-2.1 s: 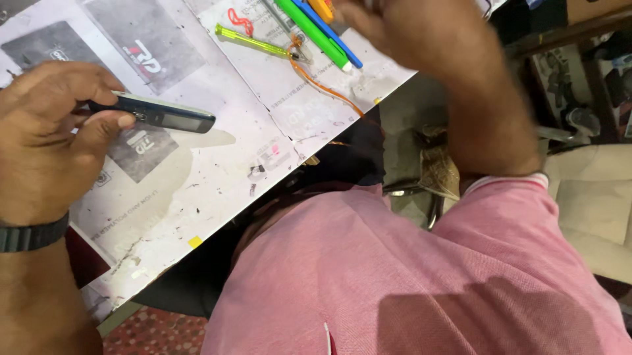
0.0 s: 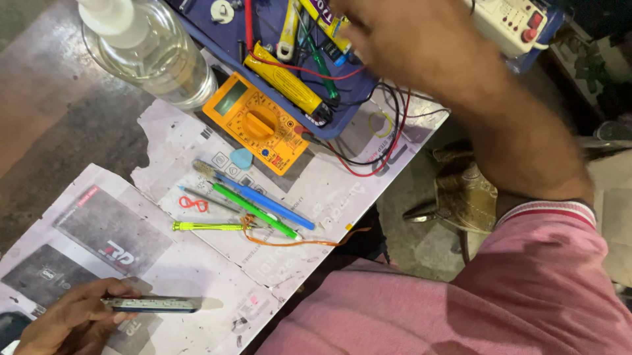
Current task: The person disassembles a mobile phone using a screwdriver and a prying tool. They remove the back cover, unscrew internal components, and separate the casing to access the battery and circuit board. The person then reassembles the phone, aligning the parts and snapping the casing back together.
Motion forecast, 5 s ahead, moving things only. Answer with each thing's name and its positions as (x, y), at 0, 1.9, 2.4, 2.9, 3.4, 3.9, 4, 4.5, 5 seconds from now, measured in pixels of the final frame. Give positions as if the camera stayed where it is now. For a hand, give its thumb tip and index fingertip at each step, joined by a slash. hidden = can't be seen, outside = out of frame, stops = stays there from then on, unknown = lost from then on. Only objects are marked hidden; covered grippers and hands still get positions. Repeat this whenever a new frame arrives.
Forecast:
keypad phone body with screen: (146, 304) (131, 305) (152, 309) (173, 305) (181, 298) (176, 309) (177, 310) (170, 306) (153, 312)
dark blue phone front cover with keypad: (148, 310) (133, 311) (153, 312) (175, 308) (183, 301) (178, 311) (178, 312) (173, 308) (154, 315)
black prying tool: hidden hidden hidden (268, 135) (162, 338) (168, 304) (161, 298) (159, 286) (175, 288)
left hand: (121, 319)/(117, 308) (95, 325)/(95, 310) (128, 323)/(117, 316) (154, 314)/(145, 313) (153, 305)/(149, 303) (150, 308)/(146, 314) (150, 308)/(144, 314) (147, 307)/(142, 317) (144, 307)/(122, 326)

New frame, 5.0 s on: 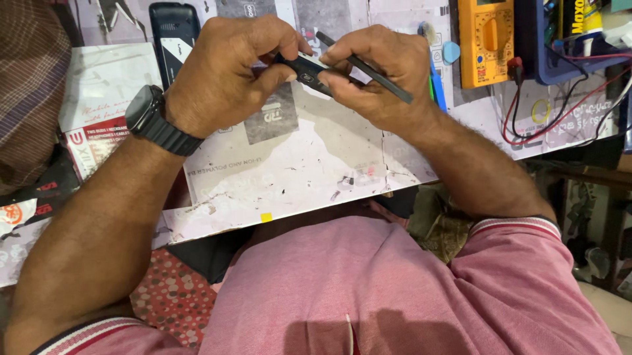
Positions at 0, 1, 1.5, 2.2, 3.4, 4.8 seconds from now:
keypad phone body with screen: (311, 73) (316, 88) (317, 89) (324, 92) (315, 91) (315, 90)
dark blue phone front cover with keypad: (308, 77) (315, 92) (316, 93) (323, 96) (314, 95) (314, 95)
black prying tool: (363, 67) (371, 70) (371, 68) (371, 64) (377, 70) (381, 70)
left hand: (294, 66)/(283, 57) (294, 81)/(287, 76) (297, 82)/(287, 80) (301, 85)/(291, 82) (292, 87)/(286, 78) (287, 84)/(284, 80)
right hand: (324, 75)/(337, 53) (334, 86)/(336, 70) (334, 82)/(338, 67) (334, 80)/(339, 74) (338, 85)/(345, 81) (343, 94)/(348, 83)

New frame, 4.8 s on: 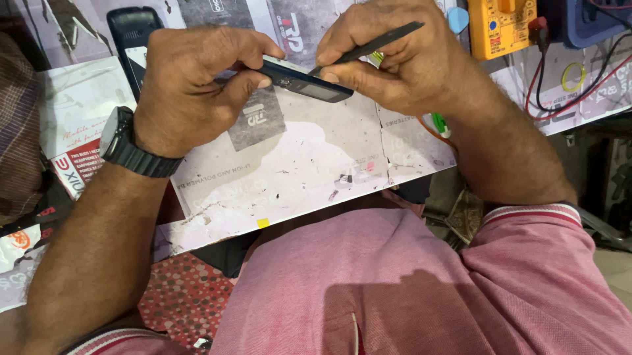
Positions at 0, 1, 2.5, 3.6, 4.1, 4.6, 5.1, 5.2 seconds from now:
black prying tool: (365, 48) (363, 54) (382, 48) (364, 77) (367, 99) (357, 108) (361, 100) (358, 102)
left hand: (263, 71)/(255, 68) (264, 73)/(255, 66) (255, 73)/(241, 68) (280, 81)/(268, 66) (265, 78)/(272, 77) (284, 84)/(284, 78) (281, 78)/(285, 74) (280, 77)/(284, 72)
right hand: (324, 79)/(329, 66) (318, 78)/(328, 68) (339, 77)/(347, 66) (333, 85)/(338, 71) (330, 97)/(340, 86) (321, 105)/(330, 92) (321, 93)/(328, 83) (319, 92)/(328, 84)

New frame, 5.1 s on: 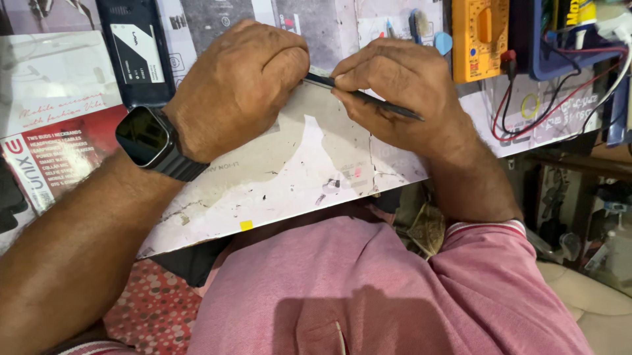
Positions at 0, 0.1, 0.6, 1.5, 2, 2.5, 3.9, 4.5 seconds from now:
keypad phone body with screen: (314, 76) (314, 73) (313, 73) (315, 74) (320, 74) (316, 77) (313, 77) (298, 51)
dark blue phone front cover with keypad: (313, 80) (312, 78) (312, 78) (314, 79) (318, 79) (315, 83) (313, 83) (298, 51)
black prying tool: (375, 102) (372, 103) (363, 104) (369, 84) (381, 74) (394, 81) (408, 73) (455, 42)
left hand: (289, 72)/(295, 68) (287, 71)/(294, 66) (288, 73)/(296, 69) (291, 74)/(298, 69) (293, 71)/(300, 66) (294, 77)/(294, 74) (296, 76)/(295, 73) (291, 51)/(270, 27)
right hand: (332, 91)/(345, 82) (332, 90)/(346, 82) (325, 89)/(340, 84) (325, 73)/(340, 74) (338, 80)/(350, 68) (352, 87)/(369, 81) (365, 84)/(380, 78) (401, 43)/(426, 28)

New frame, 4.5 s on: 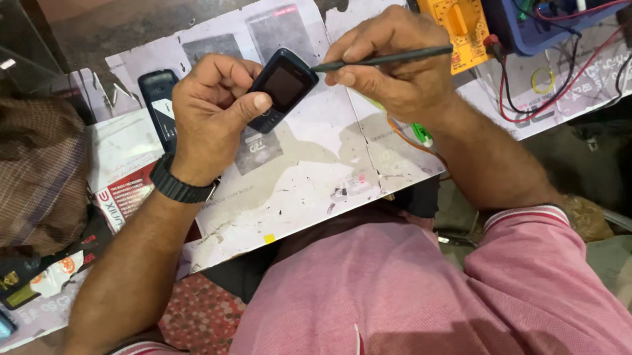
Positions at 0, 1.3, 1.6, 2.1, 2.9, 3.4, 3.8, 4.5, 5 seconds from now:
keypad phone body with screen: (274, 96) (278, 88) (250, 70) (270, 90) (252, 68) (257, 72) (262, 59) (271, 55) (275, 56)
dark blue phone front cover with keypad: (274, 96) (275, 89) (249, 70) (264, 96) (243, 80) (248, 84) (240, 82) (233, 78) (233, 83)
black prying tool: (382, 59) (328, 61) (348, 62) (343, 31) hidden hidden hidden hidden hidden
left hand: (268, 97)/(250, 84) (286, 123)/(263, 57) (248, 92)/(232, 24) (257, 97)/(246, 45) (243, 78)/(214, 22) (246, 79)/(222, 30) (234, 76)/(223, 32) (219, 69)/(226, 36) (219, 76)/(226, 64)
right hand: (342, 71)/(358, 55) (297, 123)/(302, 66) (353, 79)/(337, 71) (307, 97)/(300, 77) (275, 90)/(248, 42) (279, 93)/(252, 47) (284, 73)/(258, 43) (281, 63)/(254, 33) (287, 58)/(260, 47)

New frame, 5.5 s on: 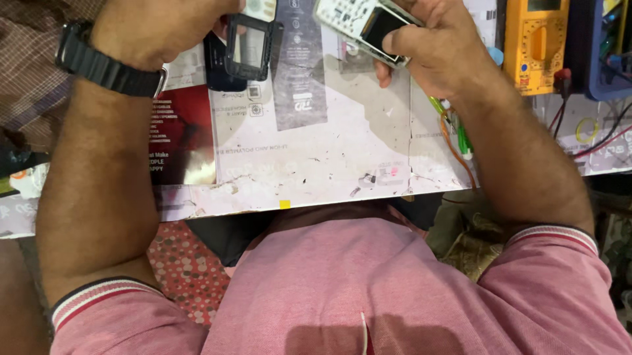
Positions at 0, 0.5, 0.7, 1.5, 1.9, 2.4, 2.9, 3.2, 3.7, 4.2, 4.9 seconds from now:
keypad phone body with screen: (367, 25) (353, 31) (349, 44) (363, 58) (348, 37) (352, 34) (353, 39) (354, 44) (354, 45) (359, 52) (357, 54)
dark blue phone front cover with keypad: (253, 24) (279, 56) (285, 62) (283, 29) stops
left hand: (228, 4)/(227, 12) (255, 34)/(254, 21) (266, 44)/(263, 23) (347, 79)/(359, 42) (340, 59)/(349, 33) (343, 62)/(358, 26) (340, 67)/(352, 33) (335, 72)/(353, 35) (337, 75)/(358, 35) (338, 86)/(362, 34) (339, 88)/(360, 39)
right hand: (393, 44)/(372, 18) (384, 36)/(386, 19) (380, 43)/(398, 39) (378, 46)/(361, 27) (377, 60)/outside (362, 51)/outside (360, 52)/(393, 28) (364, 78)/(380, 70) (367, 76)/(379, 74) (366, 89)/(383, 80) (364, 90)/(383, 77)

